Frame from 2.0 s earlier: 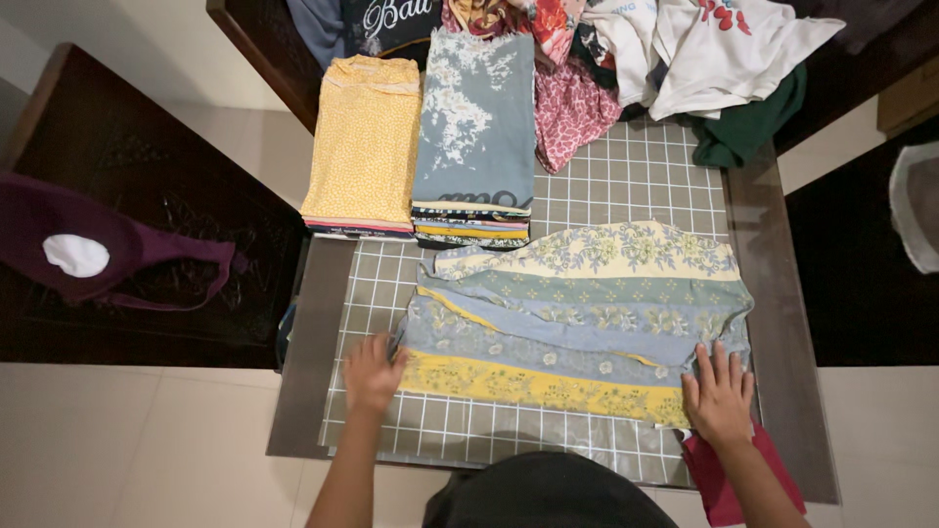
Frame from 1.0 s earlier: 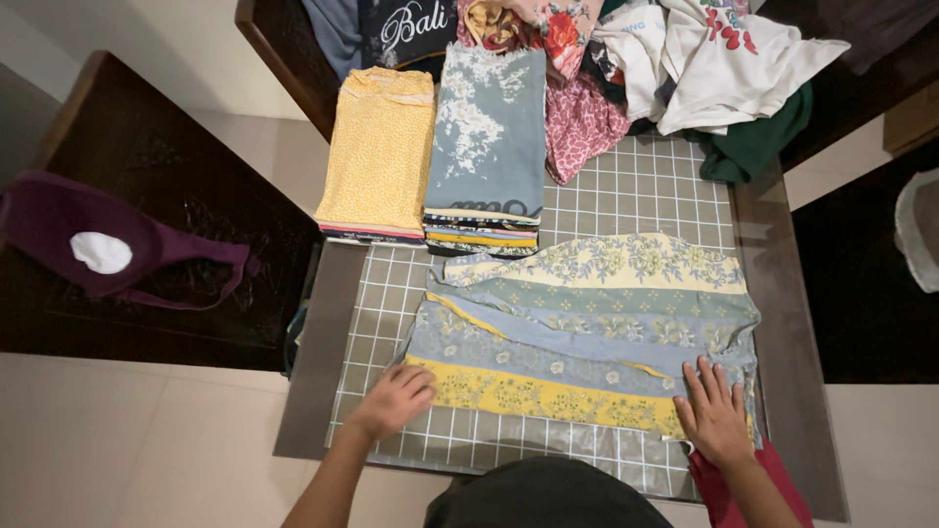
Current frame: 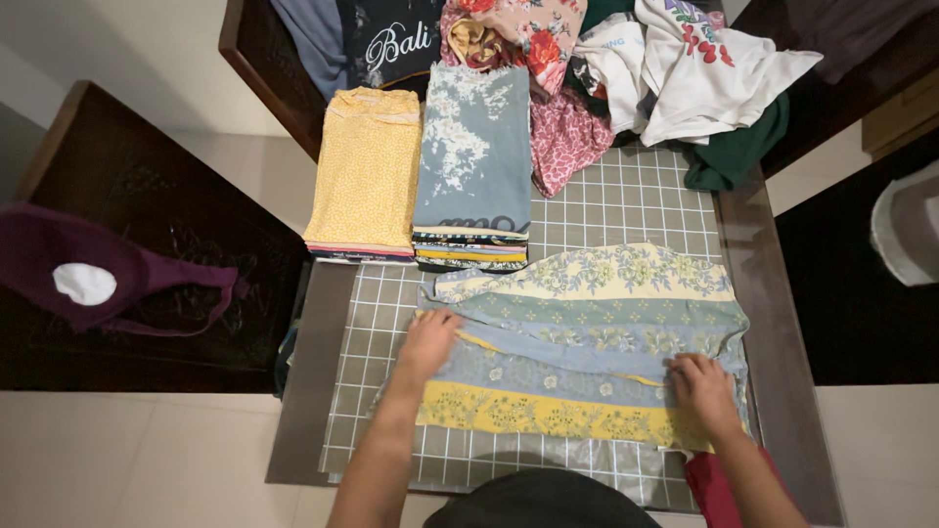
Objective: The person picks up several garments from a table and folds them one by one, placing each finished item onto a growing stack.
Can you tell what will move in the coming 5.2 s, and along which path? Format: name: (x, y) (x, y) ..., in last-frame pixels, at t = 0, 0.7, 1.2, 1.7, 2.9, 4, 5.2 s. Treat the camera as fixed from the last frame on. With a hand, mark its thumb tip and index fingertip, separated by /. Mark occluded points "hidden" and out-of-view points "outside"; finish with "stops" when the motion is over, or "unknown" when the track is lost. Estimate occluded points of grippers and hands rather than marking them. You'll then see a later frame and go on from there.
blue and yellow striped floral garment: (581, 349) (584, 346) (584, 356) (571, 355) (555, 365) (565, 391) (570, 393)
left hand: (450, 337)/(459, 323) (450, 348)/(448, 340) (439, 319)/(416, 295) (453, 301)/(438, 267) (403, 342)/(406, 317) (405, 402)/(408, 392) (434, 381)/(441, 363)
right hand: (674, 376)/(670, 365) (686, 380)/(681, 365) (681, 363)/(683, 340) (667, 290)/(679, 260) (712, 340)/(718, 318) (725, 408)/(731, 400) (714, 413)/(723, 378)

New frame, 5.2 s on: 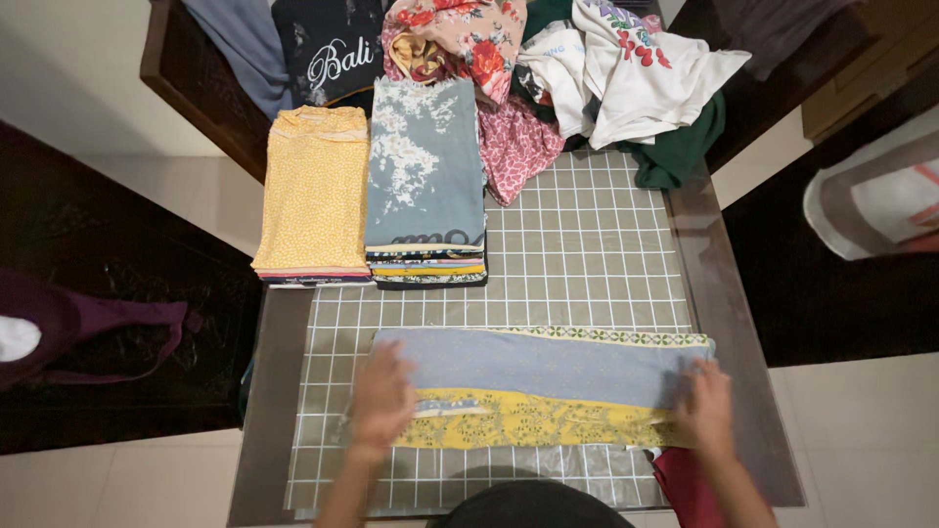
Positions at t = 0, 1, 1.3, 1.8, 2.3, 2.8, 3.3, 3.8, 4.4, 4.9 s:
blue and yellow striped floral garment: (540, 387) (538, 385) (538, 385) (525, 400) (522, 424) (476, 447) (481, 431) (461, 436) (449, 445) (516, 420)
left hand: (406, 384)/(413, 366) (491, 406)/(500, 379) (517, 454)/(537, 429) (515, 462)/(536, 435) (396, 407)/(385, 375) (402, 394)/(441, 391) (441, 404)/(423, 377) (398, 413)/(382, 389) (491, 509)/(508, 495) (471, 455)/(460, 436)
right hand: (685, 397)/(690, 363) (653, 373)/(665, 343) (663, 394)/(678, 362) (669, 397)/(717, 396) (668, 389)/(696, 384) (536, 432)/(545, 380) (560, 440)/(560, 406) (557, 412)/(562, 381) (514, 396)/(515, 374) (574, 446)/(583, 447)

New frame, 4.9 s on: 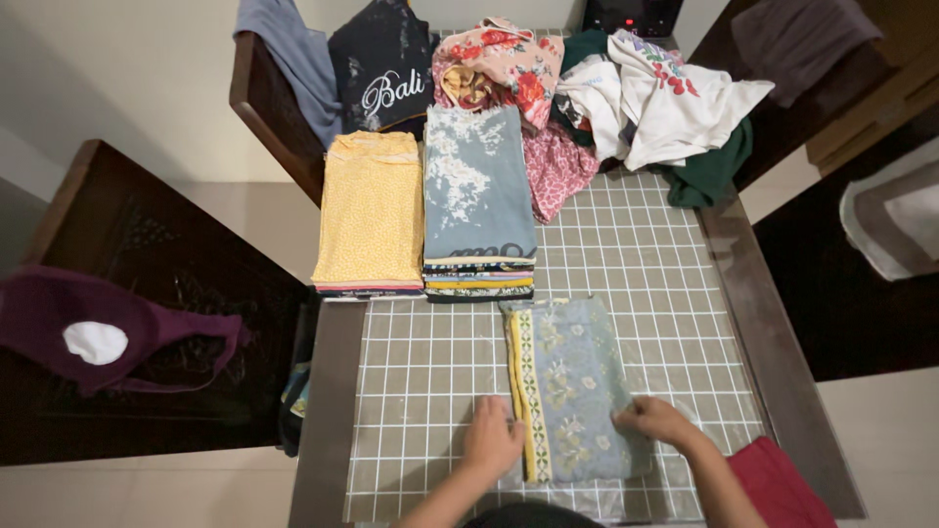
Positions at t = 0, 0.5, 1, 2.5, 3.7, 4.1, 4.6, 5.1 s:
blue and yellow striped floral garment: (569, 390) (575, 384) (561, 395) (511, 193) (516, 151) (476, 253) (505, 343) (536, 374)
left hand: (523, 428)/(512, 411) (547, 394)/(525, 387) (530, 398)/(507, 398) (459, 226)/(458, 232) (443, 159)/(436, 162) (421, 232)/(381, 198) (569, 423)/(559, 407) (478, 374)/(458, 345)
right hand: (617, 427)/(624, 431) (611, 366)/(625, 359) (587, 395)/(601, 380) (566, 230)/(570, 216) (597, 142)/(601, 128) (564, 132)/(560, 120) (589, 286)/(584, 285) (577, 352)/(566, 334)

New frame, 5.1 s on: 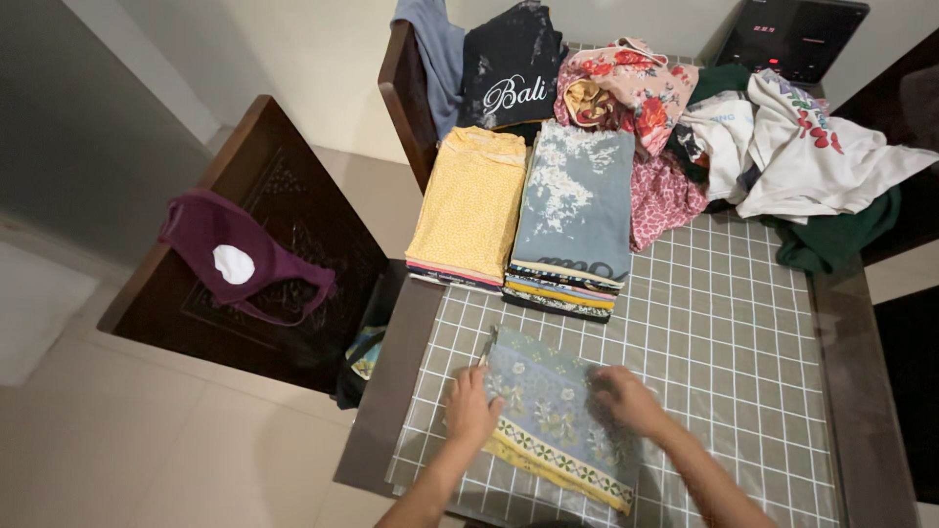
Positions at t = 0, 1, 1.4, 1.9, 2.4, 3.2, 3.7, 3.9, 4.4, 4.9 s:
blue and yellow striped floral garment: (560, 417) (542, 442) (565, 440) (612, 443) (584, 418) (597, 406) (586, 418) (581, 397) (596, 383) (601, 378)
left hand: (501, 402)/(487, 369) (576, 419)/(566, 406) (480, 392)/(448, 359) (471, 382)/(449, 374) (461, 401)/(446, 368) (493, 411)/(495, 396) (497, 348)/(497, 334) (520, 384)/(524, 355) (452, 398)/(430, 370) (440, 391)/(431, 391)
right hand: (606, 402)/(598, 380) (580, 446)/(596, 410) (670, 436)/(665, 432) (769, 466)/(768, 452) (732, 444)/(744, 426) (656, 460)/(661, 437) (694, 389)/(702, 384) (668, 408)/(666, 382) (750, 452)/(786, 436) (774, 467)/(789, 472)

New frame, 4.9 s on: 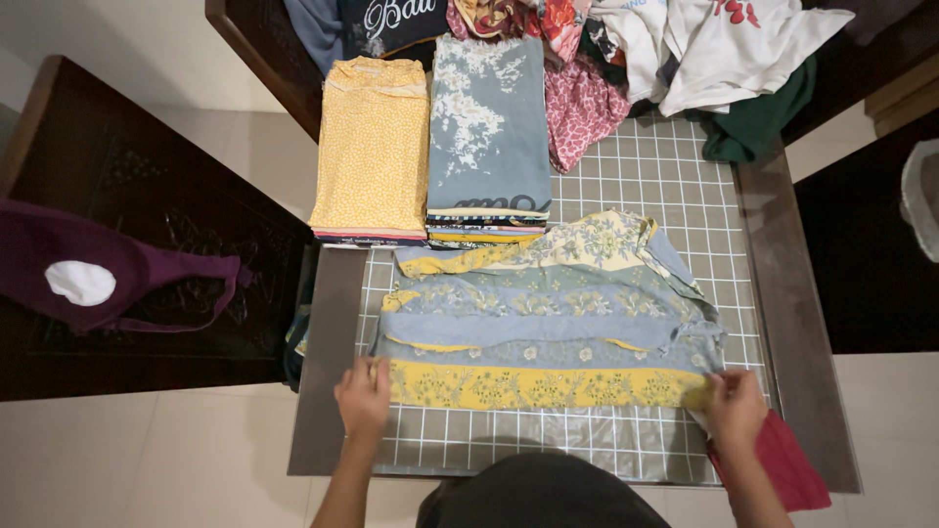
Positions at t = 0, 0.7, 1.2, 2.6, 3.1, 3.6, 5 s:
blue and yellow striped floral garment: (549, 320) (554, 326) (558, 325) (559, 337) (561, 338) (544, 339) (544, 339)
left hand: (385, 361)/(375, 362) (387, 379)/(375, 375) (392, 362)/(382, 356) (414, 350)/(387, 323) (408, 379)/(397, 372) (421, 394)/(411, 366) (392, 414)/(403, 404)
right hand: (712, 374)/(726, 376) (720, 397)/(735, 389) (719, 405)/(728, 395) (676, 385)/(678, 359) (584, 422)/(576, 399) (585, 437)/(571, 407) (644, 401)/(646, 362)

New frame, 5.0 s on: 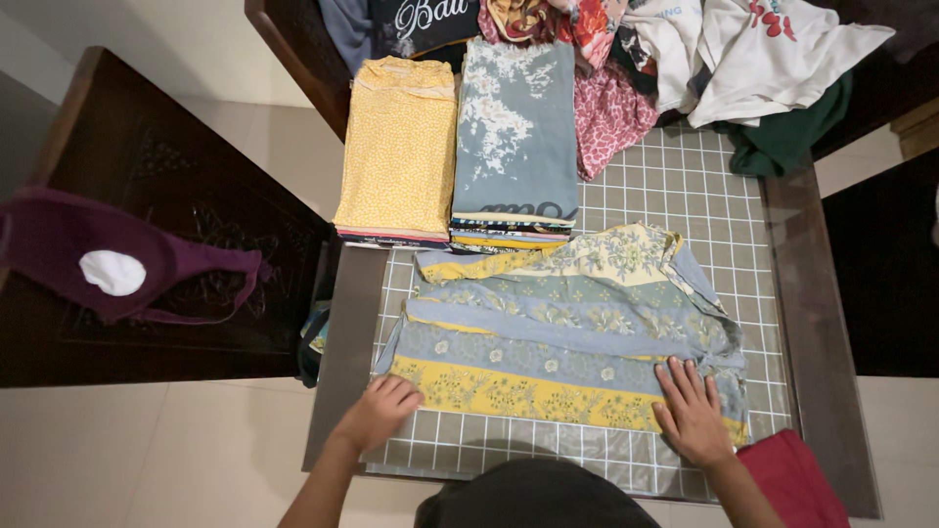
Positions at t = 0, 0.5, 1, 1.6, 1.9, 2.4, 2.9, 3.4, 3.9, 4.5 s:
blue and yellow striped floral garment: (566, 331) (566, 331) (560, 343) (551, 277) (565, 265) (575, 288) (549, 363) (552, 387) (553, 377) (560, 369)
left hand: (406, 408)/(417, 399) (438, 371)/(440, 359) (432, 334)/(438, 319) (451, 265)/(442, 249) (444, 248)/(441, 243) (415, 280)/(416, 270) (394, 352)/(373, 343) (374, 348)/(376, 350) (375, 359)/(365, 355) (375, 365)/(364, 355)
right hand: (657, 406)/(660, 367) (664, 396)/(671, 364) (689, 374)/(681, 353) (641, 260)/(662, 247) (674, 248)/(678, 251) (723, 288)/(722, 295) (689, 339)/(716, 325) (713, 358)/(724, 352) (702, 376)/(696, 363) (711, 378)/(711, 350)

